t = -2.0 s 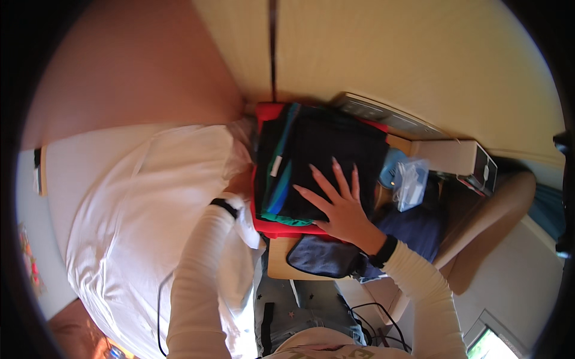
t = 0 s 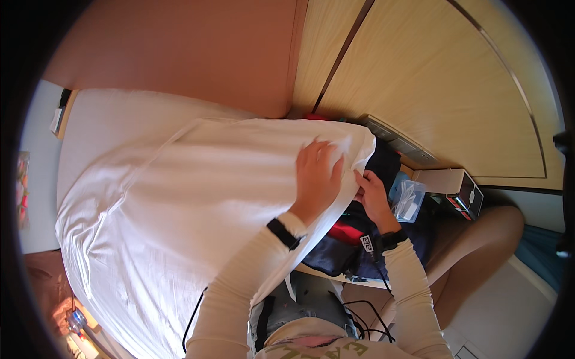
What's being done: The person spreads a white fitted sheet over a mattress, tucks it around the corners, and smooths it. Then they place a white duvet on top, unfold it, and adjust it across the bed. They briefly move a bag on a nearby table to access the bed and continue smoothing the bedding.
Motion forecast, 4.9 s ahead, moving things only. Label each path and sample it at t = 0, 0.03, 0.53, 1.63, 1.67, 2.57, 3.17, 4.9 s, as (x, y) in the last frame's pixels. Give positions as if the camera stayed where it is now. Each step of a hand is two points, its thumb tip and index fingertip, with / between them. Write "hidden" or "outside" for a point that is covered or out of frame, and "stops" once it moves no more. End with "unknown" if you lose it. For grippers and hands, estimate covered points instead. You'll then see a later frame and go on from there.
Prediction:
white bed sheet: (184, 215) (185, 217) (171, 253) (175, 271) (172, 270) (150, 218) (165, 169) (176, 311)
left hand: (350, 165)/(342, 140) (341, 172)/(334, 150) (377, 194)/(377, 169) (345, 259)/(344, 243) (345, 259)/(343, 243) (168, 185)/(169, 187) (111, 104)/(117, 105) (221, 312)/(207, 318)
right hand: (360, 172)/(354, 174) (361, 172)/(356, 173) (388, 132)/(391, 121) (339, 165)/(336, 143) (339, 165)/(335, 142) (236, 122)/(241, 111) (237, 109)/(239, 102) (244, 268)/(219, 254)

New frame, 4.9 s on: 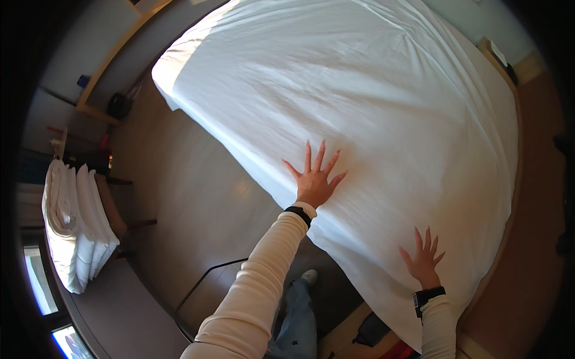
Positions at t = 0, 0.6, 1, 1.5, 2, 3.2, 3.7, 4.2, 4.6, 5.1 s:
white bed sheet: (368, 126) (234, 65) (248, 35) (235, 16) (251, 27) (286, 5) outside outside outside outside
left hand: (351, 193)/(352, 168) (181, 151)/(177, 136) (186, 75)/(189, 64) (177, 48)/(179, 47) (229, 23)/(234, 28) outside/(270, 12) outside/(281, 5) outside outside outside
right hand: (401, 252)/(418, 230) (206, 164)/(213, 145) (226, 60)/(242, 52) (171, 59)/(183, 51) (166, 68)/(179, 60) (255, 5)/(262, 3) (253, 6)/(259, 6) outside outside outside

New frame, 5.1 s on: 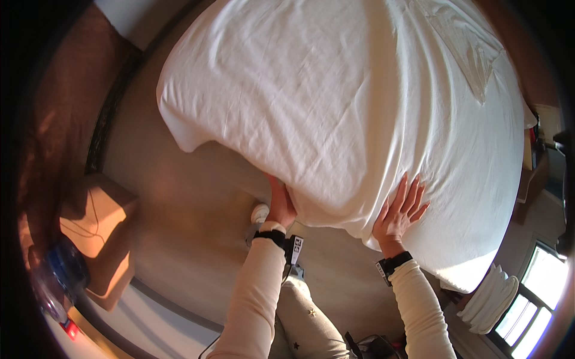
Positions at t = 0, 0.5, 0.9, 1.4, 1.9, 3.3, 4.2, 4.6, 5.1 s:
white bed sheet: (359, 112) (340, 93) (328, 29) (359, 45) (381, 39) (488, 7) hidden hidden hidden
left hand: (268, 170)/(296, 168) (183, 199)/(206, 187) (157, 176)/(165, 179) (219, 113)/(219, 132) (138, 120)/(134, 126) unknown
right hand: (387, 198)/(407, 176) (386, 201)/(409, 180) (266, 81)/(294, 54) (249, 78)/(284, 54) (219, 52)/(259, 34) outside unknown

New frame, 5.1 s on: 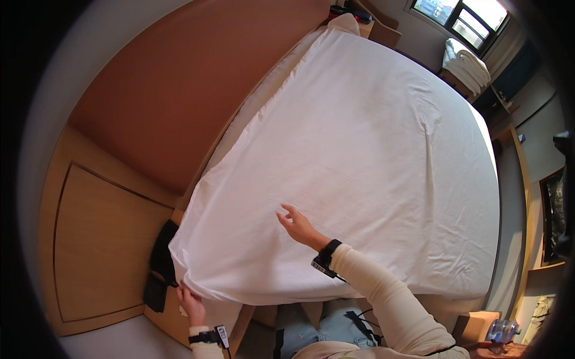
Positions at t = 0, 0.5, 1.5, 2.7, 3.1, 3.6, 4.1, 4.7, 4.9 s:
white bed sheet: (355, 171) (304, 188) (265, 158) (251, 172) (244, 183) (234, 189) (259, 191) (261, 182) (258, 179)
stack of folded white and blue cloths: (184, 308) (184, 308) (184, 308) (220, 296) (207, 314) (204, 319) stops
flat black plastic bag: (155, 293) (155, 293) (155, 293) (155, 293) (155, 293) (161, 287) (156, 308) (142, 305) (144, 268)
left hand: (183, 282)/(187, 282) (196, 269)/(194, 278) (189, 295)/(176, 288) (202, 306)/(203, 309) (195, 329)/(194, 329) (155, 288)/(155, 307) (151, 311)/(150, 319) (140, 313)/(139, 314) (140, 282)/(135, 276)
right hand: (279, 218)/(284, 209) (234, 237)/(237, 229) (208, 169)/(209, 166) (209, 240)/(210, 249) (208, 227)/(206, 226) (206, 219)/(207, 214) (202, 228)/(202, 223) (207, 220)/(206, 217) (207, 218)/(207, 217)

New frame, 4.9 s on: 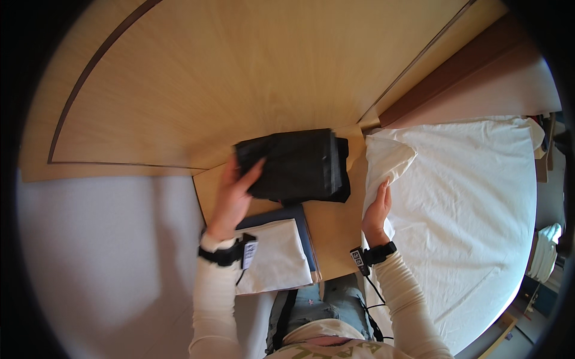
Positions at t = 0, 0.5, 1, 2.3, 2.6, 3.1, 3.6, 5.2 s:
white bed sheet: (458, 215) (454, 207) (455, 208) (448, 236) (445, 239) (426, 245) (426, 246) (445, 177)
flat black plastic bag: (286, 164) (310, 163) (268, 171) hidden hidden hidden hidden hidden
folded black garment with red tag: (340, 180) (340, 180) (270, 191) (231, 159) (231, 159) hidden hidden hidden
left hand: (255, 170)/(253, 154) (277, 165)/(268, 165) (241, 182)/(240, 175) (285, 137)/(277, 146) (283, 135)/(271, 132) (267, 118)/(255, 115) (298, 168)/(304, 146) (411, 345)/(424, 340)
right hand: (386, 182)/(376, 173) (357, 175)/(353, 167) (356, 175)/(352, 167) (307, 238)/(321, 217) (299, 230)/(310, 210) (313, 252)/(316, 237) (376, 267)/(391, 262) outside

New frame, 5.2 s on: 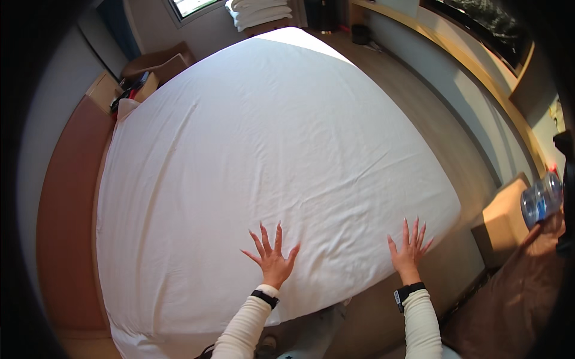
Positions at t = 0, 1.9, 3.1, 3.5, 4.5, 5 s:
left hand: (311, 257)/(294, 234) (367, 98)/(346, 89) (277, 14)/(275, 17) outside/(257, 7) (257, 16)/(259, 17) unknown
right hand: (391, 240)/(407, 221) (366, 83)/(363, 85) (284, 6)/(283, 5) outside outside outside

